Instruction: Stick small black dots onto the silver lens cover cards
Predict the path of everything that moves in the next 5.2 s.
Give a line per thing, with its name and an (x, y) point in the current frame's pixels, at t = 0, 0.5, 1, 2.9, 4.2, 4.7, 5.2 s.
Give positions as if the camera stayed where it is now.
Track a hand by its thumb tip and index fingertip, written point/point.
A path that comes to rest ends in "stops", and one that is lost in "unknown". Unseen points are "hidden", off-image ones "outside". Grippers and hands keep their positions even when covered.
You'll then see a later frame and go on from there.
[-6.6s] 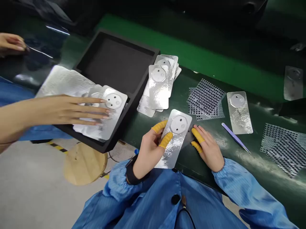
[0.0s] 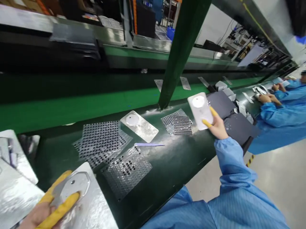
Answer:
partly used clear sheet of black dots: (127, 172) (127, 172) (127, 172) (119, 176) (109, 174) stops
dark sheet with white marks: (221, 104) (216, 105) hidden (191, 113) hidden hidden hidden
right hand: (200, 120)/(204, 107) (221, 116)/(223, 111) unknown

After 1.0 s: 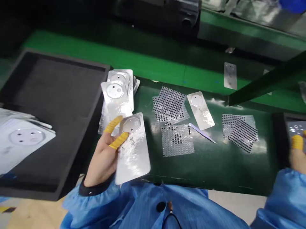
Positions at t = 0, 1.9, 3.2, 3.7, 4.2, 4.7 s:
silver lens cover card: (132, 149) (138, 145) (158, 161) (162, 162) (158, 160) (143, 156)
partly used clear sheet of black dots: (177, 140) (175, 139) (169, 133) stops
left hand: (133, 130)/(128, 119) (137, 147)/(111, 120) (161, 161)/(166, 153) (167, 156)/(167, 142) (166, 149)/(161, 156) (142, 145)/(136, 134)

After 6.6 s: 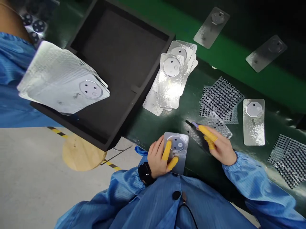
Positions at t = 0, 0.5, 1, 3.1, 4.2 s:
silver lens cover card: (175, 153) (196, 145) (203, 149) (170, 91) (170, 91)
silver lens cover card: (211, 27) (211, 27) (211, 27) (167, 1) (225, 29)
left hand: (176, 154)/(172, 137) (211, 164)/(203, 134) (236, 163)/(211, 144) outside unknown
right hand: (207, 136)/(196, 126) (223, 146)/(214, 131) (216, 169)/(214, 146) unknown

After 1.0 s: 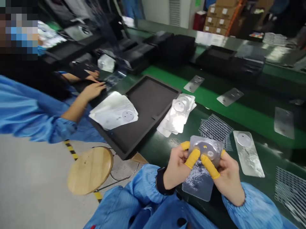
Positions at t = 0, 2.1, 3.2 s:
silver lens cover card: (202, 168) (177, 120) (177, 120)
silver lens cover card: (194, 83) (178, 73) (215, 84)
left hand: (205, 151)/(201, 152) (176, 74)/(172, 72) unknown

